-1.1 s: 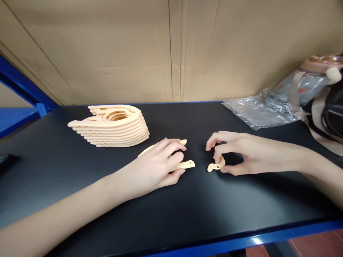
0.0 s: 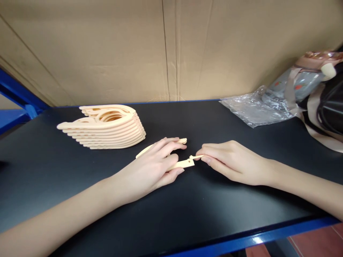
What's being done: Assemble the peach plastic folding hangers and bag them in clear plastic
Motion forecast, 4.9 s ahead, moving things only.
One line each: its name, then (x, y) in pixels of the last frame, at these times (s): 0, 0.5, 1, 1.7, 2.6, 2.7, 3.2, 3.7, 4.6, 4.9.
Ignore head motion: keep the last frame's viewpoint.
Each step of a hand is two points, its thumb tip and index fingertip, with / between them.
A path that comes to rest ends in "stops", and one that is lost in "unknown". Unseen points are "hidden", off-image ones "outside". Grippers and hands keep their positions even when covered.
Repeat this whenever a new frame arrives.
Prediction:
peach plastic folding hanger: (174, 156) (174, 155) (175, 154) (175, 157) (177, 159) (180, 158) (179, 157) (181, 163) (192, 152) (190, 152)
left hand: (181, 169)/(173, 173) (182, 168)/(175, 171) (183, 166)/(176, 169) (183, 169)/(176, 170) (183, 173)/(175, 173) (183, 171)/(175, 171) (180, 160)/(177, 147) (165, 151)/(180, 145) (175, 158)/(184, 149) (183, 167)/(181, 143)
right hand: (203, 160)/(202, 167) (202, 160)/(198, 166) (200, 165)/(200, 166) (200, 173)/(203, 167) (201, 183)/(209, 172) (201, 181)/(210, 173) (206, 179)/(206, 178) (202, 190)/(196, 179) (210, 144)/(208, 146) (202, 156)/(203, 151)

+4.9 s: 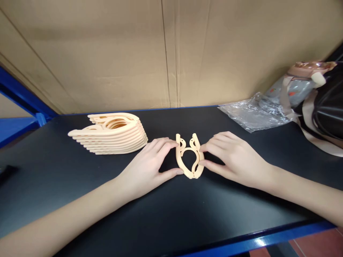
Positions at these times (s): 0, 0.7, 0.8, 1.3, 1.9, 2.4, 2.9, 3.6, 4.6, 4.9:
peach plastic folding hanger: (190, 157) (192, 175) (192, 174) (185, 158) (185, 164) (103, 109) (106, 121) (107, 122) (104, 122) (104, 122)
left hand: (184, 171)/(181, 148) (185, 197)/(188, 152) (185, 197)/(188, 153) (177, 170)/(181, 142) (184, 181)/(184, 143) (107, 123)/(110, 94) (102, 130)/(110, 108) (106, 130)/(113, 109) (170, 174)/(182, 158) (178, 187)/(189, 166)
right hand: (201, 161)/(202, 156) (212, 187)/(184, 159) (211, 187)/(184, 159) (202, 158)/(207, 162) (205, 161)/(204, 168) (205, 142)/(199, 150) (202, 149)/(198, 153) (202, 151)/(198, 154) (201, 151)/(197, 153) (217, 131)/(217, 128)

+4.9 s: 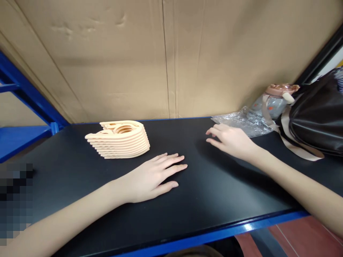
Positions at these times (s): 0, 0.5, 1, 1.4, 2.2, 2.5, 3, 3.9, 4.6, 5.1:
clear plastic bag: (242, 122) (241, 124) (210, 133) (190, 163) (206, 173) (206, 173) (207, 175) (198, 176) (197, 171) (196, 173)
left hand: (176, 185)/(186, 168) (176, 184)/(186, 168) (174, 168)/(181, 150) (174, 171)/(184, 165) (176, 176)/(182, 155) (176, 177)/(182, 154) (177, 174)/(183, 160) (175, 187)/(179, 149) (175, 189)/(177, 146) (175, 187)/(177, 147)
right hand: (209, 139)/(209, 136) (234, 132)/(234, 129) (205, 153)/(201, 148) (195, 174)/(186, 168) outside/(171, 224) outside/(173, 253) (209, 139)/(204, 141) (205, 138)/(194, 150) (205, 164)/(192, 158) (206, 196)/(184, 157)

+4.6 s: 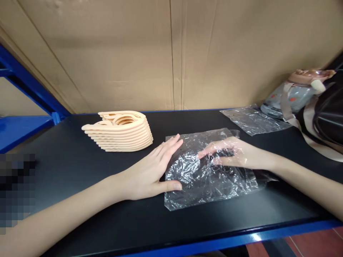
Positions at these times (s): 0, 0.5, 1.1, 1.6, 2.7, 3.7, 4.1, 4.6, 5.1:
peach plastic folding hanger: (117, 121) (117, 121) (117, 121) (120, 121) (193, 171) (256, 145) (244, 155) (254, 152) (220, 156)
clear plastic bag: (206, 170) (204, 171) (203, 174) (191, 180) (195, 189) (194, 181) (191, 182) (192, 179) (196, 183)
left hand: (180, 187)/(183, 140) (180, 186)/(183, 141) (180, 176)/(187, 136) (122, 122)/(124, 107) (196, 180)/(200, 143) (158, 154)/(149, 159) (159, 156)/(153, 153) (160, 155)/(154, 153) (161, 157)/(161, 154)
right hand: (215, 161)/(200, 154) (215, 196)/(191, 153) (232, 165)/(215, 157) (224, 140)/(217, 140) (201, 194)/(194, 156) (258, 157)/(245, 136) (250, 164)/(232, 146) (259, 162)/(239, 141) (227, 169)/(208, 145)

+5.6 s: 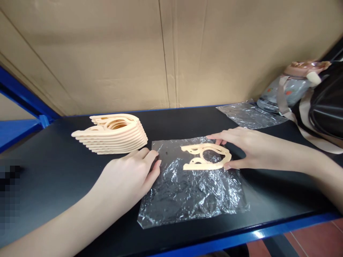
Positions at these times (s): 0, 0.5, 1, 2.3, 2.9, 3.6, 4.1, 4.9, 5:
peach plastic folding hanger: (207, 156) (188, 154) (178, 156) (172, 156) stops
peach plastic folding hanger: (109, 125) (109, 125) (109, 125) (109, 125) (111, 125) (151, 133) (186, 176) (216, 151) (234, 140)
left hand: (154, 159)/(153, 159) (163, 161)/(160, 150) (169, 167)/(170, 147) (143, 134)/(142, 105) (112, 137)/(117, 110) (163, 149)/(148, 108) (191, 189)/(193, 153) (187, 181)/(184, 148) (174, 167)/(177, 157)
right hand: (226, 167)/(208, 138) (207, 159)/(199, 138) (208, 161)/(196, 142) (210, 160)/(195, 144) (212, 165)/(194, 156) (214, 159)/(204, 143) (204, 188)/(191, 160) (218, 167)/(204, 134) (230, 154)/(218, 122)

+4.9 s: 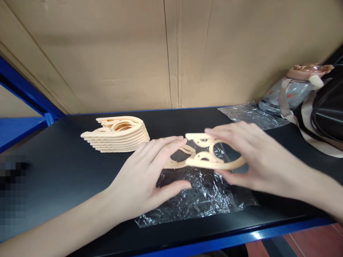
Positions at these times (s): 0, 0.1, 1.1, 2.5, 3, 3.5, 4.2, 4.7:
peach plastic folding hanger: (217, 151) (235, 141) (220, 176) (182, 190) (177, 191) (173, 191) stops
left hand: (188, 180)/(186, 147) (176, 166)/(179, 156) (141, 165)/(172, 152) (145, 165)/(173, 154) (148, 169)/(174, 156) (143, 171)/(174, 156) (122, 125)/(128, 111) (119, 127)/(118, 108)
right hand: (219, 167)/(206, 135) (231, 155)/(219, 123) (237, 195)/(206, 151) (214, 193)/(191, 158) (208, 192)/(190, 159) (206, 188)/(189, 155) (217, 148)/(210, 132) (216, 150)/(209, 135)

